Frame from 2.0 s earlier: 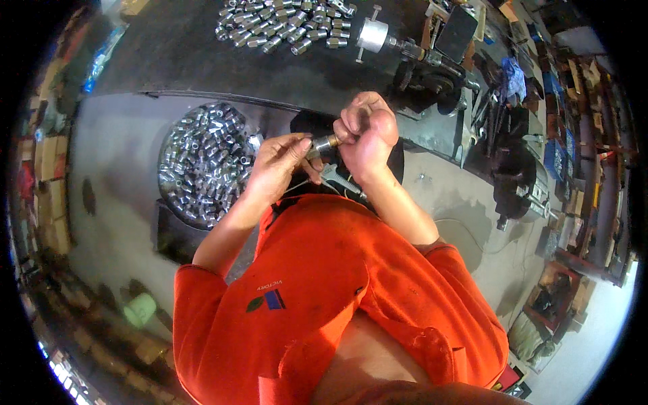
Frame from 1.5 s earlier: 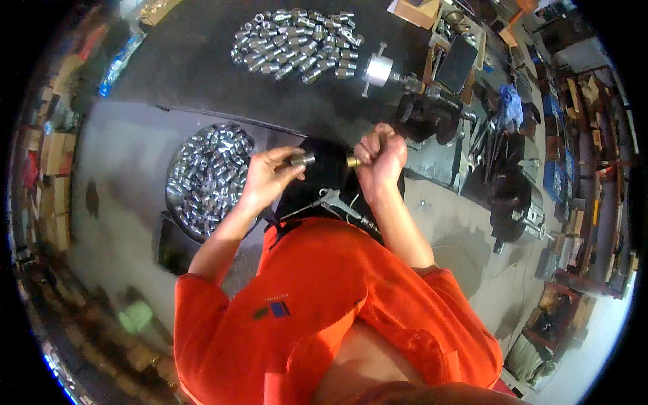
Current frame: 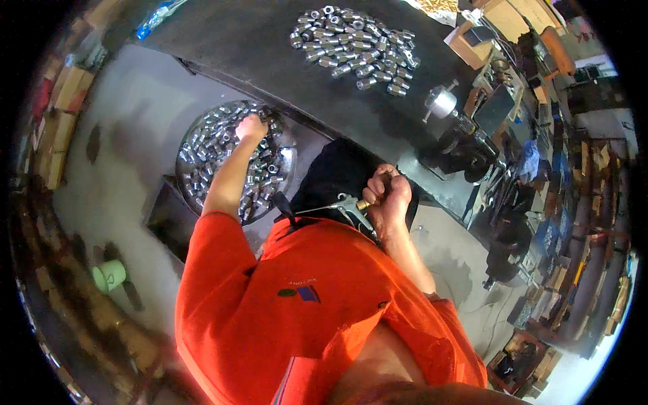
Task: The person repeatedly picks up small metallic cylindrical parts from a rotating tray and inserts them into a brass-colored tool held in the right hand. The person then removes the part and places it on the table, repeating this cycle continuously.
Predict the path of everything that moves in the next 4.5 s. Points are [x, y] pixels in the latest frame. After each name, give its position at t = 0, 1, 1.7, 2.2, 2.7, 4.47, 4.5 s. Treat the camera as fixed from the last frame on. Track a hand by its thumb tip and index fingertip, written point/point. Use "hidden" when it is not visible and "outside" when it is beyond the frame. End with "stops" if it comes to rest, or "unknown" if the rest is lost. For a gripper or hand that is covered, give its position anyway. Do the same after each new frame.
brass-tipped hand tool: [373, 198] [400, 179] [397, 182] [393, 197] [377, 199] [370, 202] [370, 202]
silver metal fitting: hidden [368, 178] [352, 137] [363, 15] hidden hidden hidden
left hand: [266, 124]/[256, 121] [364, 188]/[368, 171] [347, 143]/[354, 127] [364, 21]/[366, 10] [251, 85]/[250, 78] [240, 144]/[233, 137] [240, 145]/[233, 137]
right hand: [391, 177]/[383, 172] [428, 164]/[422, 156] [422, 164]/[417, 159] [413, 180]/[408, 175] [397, 177]/[391, 174] [385, 180]/[377, 174] [385, 180]/[377, 175]

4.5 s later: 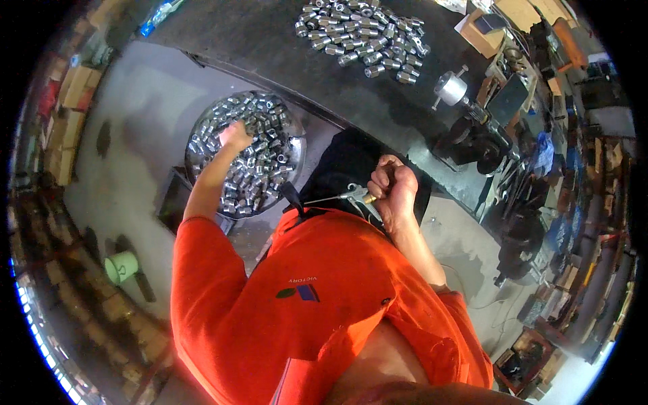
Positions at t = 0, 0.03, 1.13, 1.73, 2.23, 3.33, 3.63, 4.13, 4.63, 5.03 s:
brass-tipped hand tool: [379, 192] [379, 193] [412, 175] [413, 170] [413, 169] [401, 194] [385, 191] [378, 189] [375, 189] [402, 172]
silver metal fitting: hidden hidden [378, 170] [382, 170] [386, 169] [382, 14] hidden hidden hidden hidden
silver metal fitting: hidden hidden hidden hidden hidden hidden hidden hidden [238, 128] [363, 166]
left hand: [248, 135]/[242, 128] [249, 136]/[241, 129] [375, 182]/[383, 159] [383, 174]/[385, 166] [385, 173]/[387, 162] [387, 23]/[386, 10] [255, 94]/[254, 88] [243, 135]/[243, 128] [247, 133]/[244, 130] [354, 172]/[362, 154]
right hand: [394, 169]/[385, 164] [394, 170]/[385, 164] [439, 160]/[433, 151] [442, 157]/[438, 153] [437, 153]/[432, 147] [423, 174]/[416, 168] [405, 169]/[397, 163] [397, 165]/[386, 160] [394, 163]/[381, 159] [434, 153]/[424, 144]

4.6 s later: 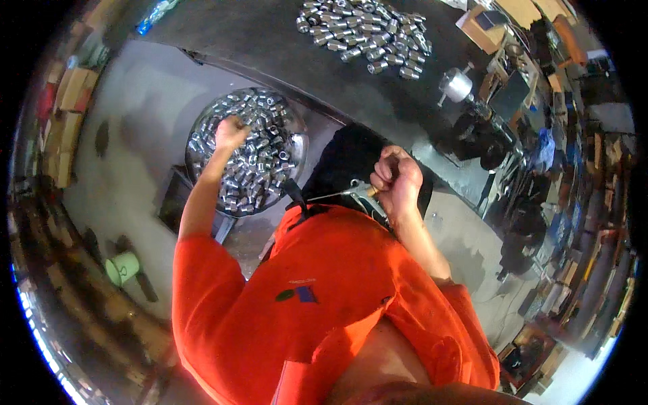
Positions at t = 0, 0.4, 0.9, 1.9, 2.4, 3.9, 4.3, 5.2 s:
brass-tipped hand tool: [381, 185] [409, 168] [431, 166] [413, 192] [394, 194] [404, 173] [418, 170] [412, 183]
silver metal fitting: [241, 124] [369, 162] [403, 162] [399, 20] hidden hidden hidden hidden
silver metal fitting: hidden hidden hidden hidden hidden [370, 164] [386, 171] [375, 113]
left hand: [250, 128]/[246, 125] [360, 167]/[368, 150] [396, 174]/[400, 153] [398, 25]/[400, 16] [266, 81]/[263, 75] [364, 151]/[374, 152] [378, 167]/[383, 170] [372, 115]/[370, 111]
right hand: [400, 159]/[388, 155] [440, 150]/[431, 141] [457, 152]/[453, 147] [435, 174]/[429, 170] [415, 171]/[409, 166] [433, 158]/[426, 149] [444, 157]/[442, 150] [437, 168]/[433, 163]

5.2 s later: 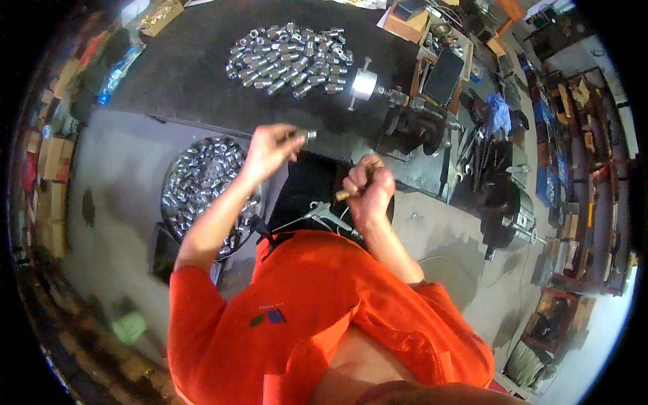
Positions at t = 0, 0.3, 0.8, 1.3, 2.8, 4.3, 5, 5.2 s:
brass-tipped hand tool: [352, 190] [352, 197] [338, 202] [333, 203] [348, 180] [362, 187] [340, 190] [345, 194]
silver metal fitting: [305, 136] [309, 55] hidden hidden hidden hidden hidden hidden
silver metal fitting: hidden hidden hidden hidden [323, 189] [313, 96] stops
left hand: [302, 138]/[301, 135] [313, 59]/[308, 60] [219, 142]/[217, 136] [227, 188]/[228, 181] [309, 183]/[318, 189] [317, 102]/[313, 89] [205, 173]/[202, 168] [204, 176]/[203, 169]
right hand: [374, 167]/[368, 164] [370, 176]/[363, 170] [352, 176]/[345, 173] [347, 177]/[336, 174] [370, 158]/[362, 154] [383, 161]/[375, 160] [357, 165]/[348, 159] [361, 169]/[353, 164]

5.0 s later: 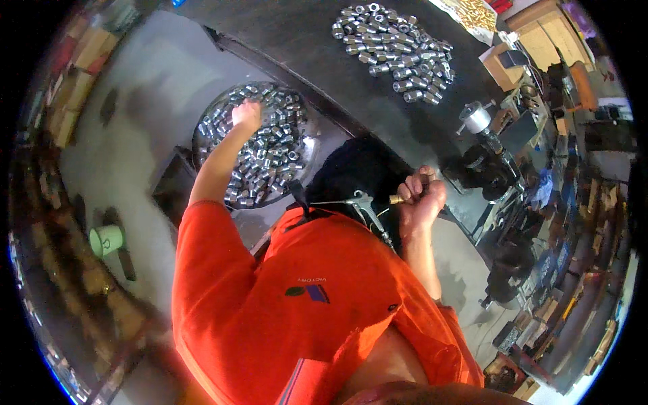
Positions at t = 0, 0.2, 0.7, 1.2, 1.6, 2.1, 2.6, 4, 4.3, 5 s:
brass-tipped hand tool: [405, 195] [407, 201] [402, 205] [400, 204] [416, 208] [450, 221] [445, 225] [429, 211] [428, 215] [409, 206]
silver metal fitting: hidden hidden hidden [256, 113] [364, 175] [421, 214] [415, 212] [418, 101] hidden hidden
left hand: [255, 116]/[254, 109] [252, 118]/[254, 111] [247, 116]/[251, 108] [266, 117]/[262, 115] [365, 165]/[365, 166] [418, 223]/[425, 200] [412, 222]/[420, 204] [420, 116]/[423, 107] [416, 105]/[420, 100] [270, 157]/[270, 142]
right hand: [429, 180]/[425, 172] [430, 185]/[427, 178] [425, 189]/[422, 181] [421, 186]/[416, 178] [435, 191]/[432, 182] [477, 213]/[473, 206] [477, 219]/[469, 210] [454, 200]/[452, 195] [456, 201]/[452, 194] [434, 188]/[429, 181]

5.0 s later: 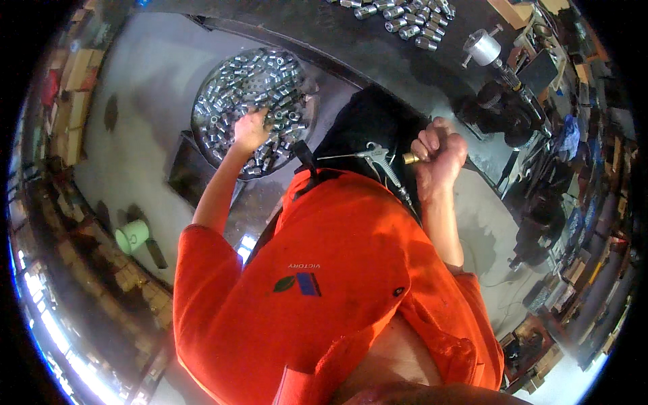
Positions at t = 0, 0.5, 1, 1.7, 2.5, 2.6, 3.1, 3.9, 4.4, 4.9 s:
brass-tipped hand tool: [420, 155] [416, 161] [435, 150] [434, 145] [431, 161] [431, 160] [413, 156] [413, 156] [420, 153] [423, 153]
silver metal fitting: hidden [279, 110] [395, 151] [402, 143] outside hidden hidden hidden hidden hidden
silver metal fitting: hidden hidden hidden hidden hidden hidden hidden [351, 130] [386, 154] [396, 150]
left hand: [270, 123]/[268, 108] [285, 115]/[282, 113] [384, 139]/[395, 147] [393, 147]/[395, 133] [418, 18]/[418, 6] [403, 12]/outside [279, 120]/[279, 107] [348, 117]/[355, 123] [384, 165]/[386, 151] [398, 161]/[400, 146]
right hand: [447, 133]/[439, 125] [439, 136]/[432, 129] [465, 139]/[457, 128] [464, 129]/[461, 123] [463, 144]/[459, 137] [461, 144]/[457, 135] [441, 133]/[434, 125] [436, 132]/[428, 125] [437, 143]/[431, 129] [440, 140]/[437, 130]

